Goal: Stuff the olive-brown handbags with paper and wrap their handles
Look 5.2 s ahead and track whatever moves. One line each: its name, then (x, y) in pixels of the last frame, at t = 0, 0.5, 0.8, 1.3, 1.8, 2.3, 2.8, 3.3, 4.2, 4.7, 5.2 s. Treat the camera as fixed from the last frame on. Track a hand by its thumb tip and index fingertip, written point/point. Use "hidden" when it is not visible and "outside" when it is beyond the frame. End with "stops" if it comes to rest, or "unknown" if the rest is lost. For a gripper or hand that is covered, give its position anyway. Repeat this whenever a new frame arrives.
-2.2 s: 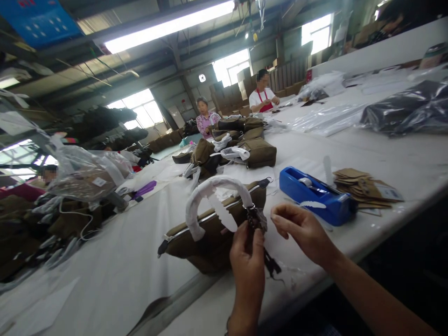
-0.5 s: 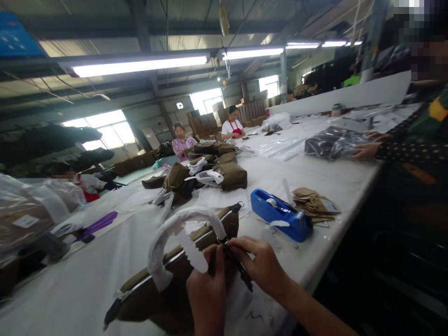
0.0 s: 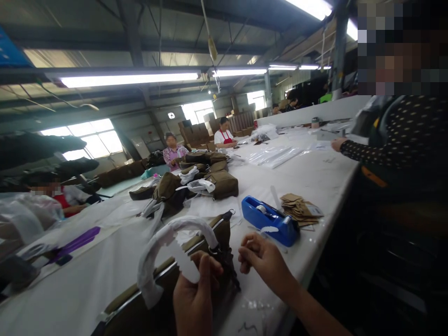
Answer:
olive-brown handbag: (168, 289) (163, 298) (166, 293) (167, 294) (168, 297) (169, 295) (171, 295) (172, 295) (171, 283) (171, 277) (171, 292)
dark tassel bag charm: (225, 261) (225, 264) (224, 266) (222, 265) (221, 268) (221, 267) (222, 263) (223, 268) (221, 262) (220, 260) (221, 270)
white wrapping paper sheet: hidden hidden hidden hidden hidden hidden hidden hidden (250, 196) (233, 184) (248, 312)
left hand: (210, 255)/(216, 268) (219, 263)/(225, 262) (220, 264)/(222, 257) (219, 265)/(218, 263) (221, 267)/(221, 266) (220, 270)/(221, 270) (205, 283)/(209, 273) (219, 268)/(218, 261) unknown
right hand: (239, 247)/(243, 248) (235, 253)/(234, 253) (229, 257)/(229, 248) (227, 259)/(228, 255) (225, 263)/(225, 260) (223, 267)/(224, 271) (233, 257)/(235, 247) (233, 267)/(229, 251) (258, 189)/(251, 184) (247, 173)/(243, 176) (233, 275)/(235, 284)

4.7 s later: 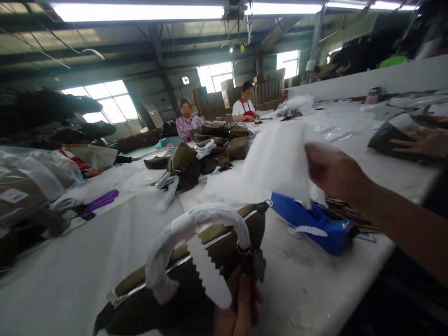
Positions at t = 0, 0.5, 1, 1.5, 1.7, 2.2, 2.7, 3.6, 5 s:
olive-brown handbag: (189, 277) (190, 303) (193, 311) (193, 311) (194, 302) (194, 314) (198, 320) (201, 308) (202, 307)
dark tassel bag charm: (253, 266) (259, 286) (253, 296) (254, 293) (246, 290) (253, 300) (272, 330) (271, 324) (269, 309)
white wrapping paper sheet: (277, 166) outside outside outside outside outside outside outside (285, 332)
left hand: (246, 278)/(255, 279) (254, 291)/(258, 277) (268, 307)/(264, 288) (266, 298)/(262, 308) (258, 294)/(257, 300) (265, 310)/(258, 310) (277, 329)/(277, 313) (273, 326)/(280, 322) (262, 317)/(262, 302)
right hand: (302, 153)/(288, 157) (291, 315)/(284, 316) (295, 322)/(283, 311) (288, 301)/(277, 284) (336, 326)/(315, 269) (319, 311)/(296, 287) (283, 294)/(272, 320) (268, 313)/(256, 299) (280, 304)/(264, 285)

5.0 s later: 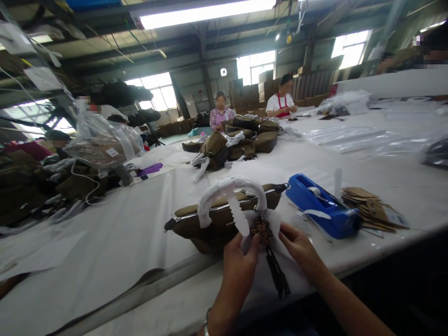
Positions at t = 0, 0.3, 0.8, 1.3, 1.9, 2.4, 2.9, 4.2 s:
dark tassel bag charm: (264, 235) (263, 245) (267, 275) (267, 274) hidden hidden hidden hidden
white wrapping paper sheet: (272, 245) (269, 247) (264, 246) (262, 247) (252, 241) (251, 246) (251, 241) (245, 254)
left hand: (259, 235)/(260, 234) (258, 237)/(261, 235) (259, 235)/(258, 230) (260, 232)/(257, 229) (249, 230)/(248, 221) (241, 231)/(239, 224) (243, 230)/(246, 221) (249, 237)/(251, 234)
right hand: (272, 231)/(264, 226) (268, 234)/(262, 229) (288, 282)/(281, 244) (305, 269)/(295, 263) (253, 224)/(255, 231) (251, 221)/(255, 231) (251, 226)/(250, 233) (250, 226)/(256, 238)

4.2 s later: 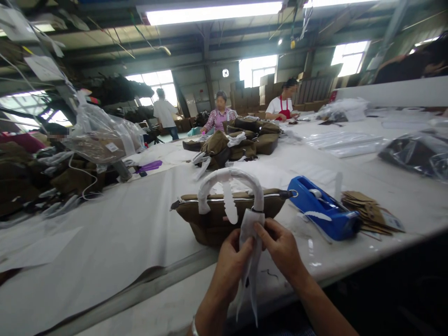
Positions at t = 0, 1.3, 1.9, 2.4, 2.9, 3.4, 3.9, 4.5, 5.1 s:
white wrapping paper sheet: (250, 252) (251, 249) (250, 246) (250, 251) (247, 247) (248, 249) (251, 257) (258, 257) (257, 253)
piece of clear tape: hidden hidden (356, 218) (331, 240) (253, 220) (252, 221) hidden hidden hidden
left hand: (255, 235)/(255, 233) (257, 233)/(250, 231) (257, 233)/(250, 229) (257, 235)/(251, 231) (254, 236)/(252, 230) (254, 238)/(253, 232) (257, 240)/(259, 235) (263, 237)/(262, 236) (264, 236)/(257, 239)
right hand: (255, 225)/(260, 237) (349, 201)/(346, 207) (354, 221)/(355, 227) (340, 246)/(336, 246) (253, 224)/(254, 228) (252, 218)/(270, 231) (274, 223)/(271, 227) (263, 275)/(259, 265) (261, 282)/(260, 290)

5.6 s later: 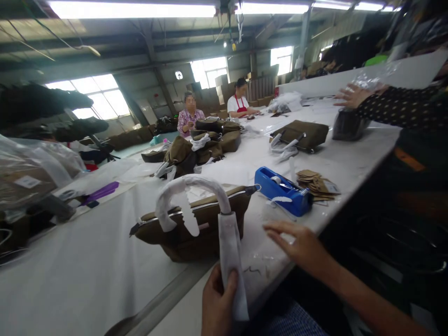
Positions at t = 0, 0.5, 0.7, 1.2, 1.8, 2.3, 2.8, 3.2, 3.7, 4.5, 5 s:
white wrapping paper sheet: (232, 261) (232, 257) (231, 258) (230, 254) (233, 255) (234, 262) (235, 262) (234, 257) (231, 247) stops
piece of clear tape: hidden hidden (294, 180) (305, 198) (234, 279) (233, 269) hidden hidden hidden hidden hidden
brown cardboard hang tag: hidden hidden hidden hidden hidden hidden hidden hidden hidden (325, 178) (339, 160)
left hand: (236, 269)/(234, 266) (235, 263)/(233, 259) (234, 262)/(232, 260) (235, 263)/(232, 259) (237, 270)/(235, 264) (234, 279)/(232, 272) (238, 274)/(221, 251) (238, 268)/(227, 249) (173, 250)/(165, 239) (298, 216)/(314, 208) (303, 209)/(314, 203)
right hand: (268, 231)/(262, 228) (288, 182)/(289, 186) (301, 178)/(297, 181) (305, 197)/(307, 204) (236, 282)/(239, 290) (230, 269)/(247, 272) (240, 273)/(240, 245) (228, 262)/(225, 254) (270, 226)/(266, 220) (322, 184)/(319, 181) (329, 149)/(324, 155)

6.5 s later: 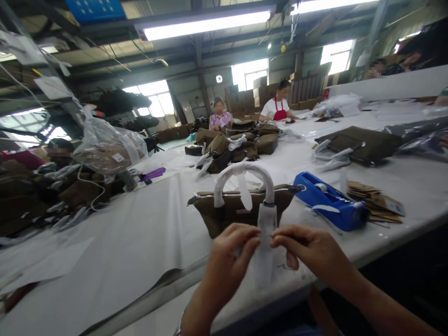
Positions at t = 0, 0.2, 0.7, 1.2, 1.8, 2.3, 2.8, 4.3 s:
olive-brown handbag: (242, 211) (242, 211) (238, 213) (228, 211) stops
brown cardboard hang tag: (321, 310) (295, 292) (250, 250) (249, 242) (233, 235) (232, 233) (234, 230) (230, 223)
left hand: (256, 238)/(261, 235) (208, 202)/(213, 197) (215, 200)/(227, 195) (201, 206)/(202, 204) (225, 215)/(226, 215) (226, 214)/(224, 211) (227, 213)/(227, 211) (225, 214)/(228, 213)
right hand: (274, 237)/(270, 242) (255, 212)/(254, 216) (225, 202)/(221, 203) (244, 226)/(232, 215) (239, 224)/(229, 218) (239, 218)/(239, 214) (234, 211)/(236, 209) (231, 210)/(233, 209)

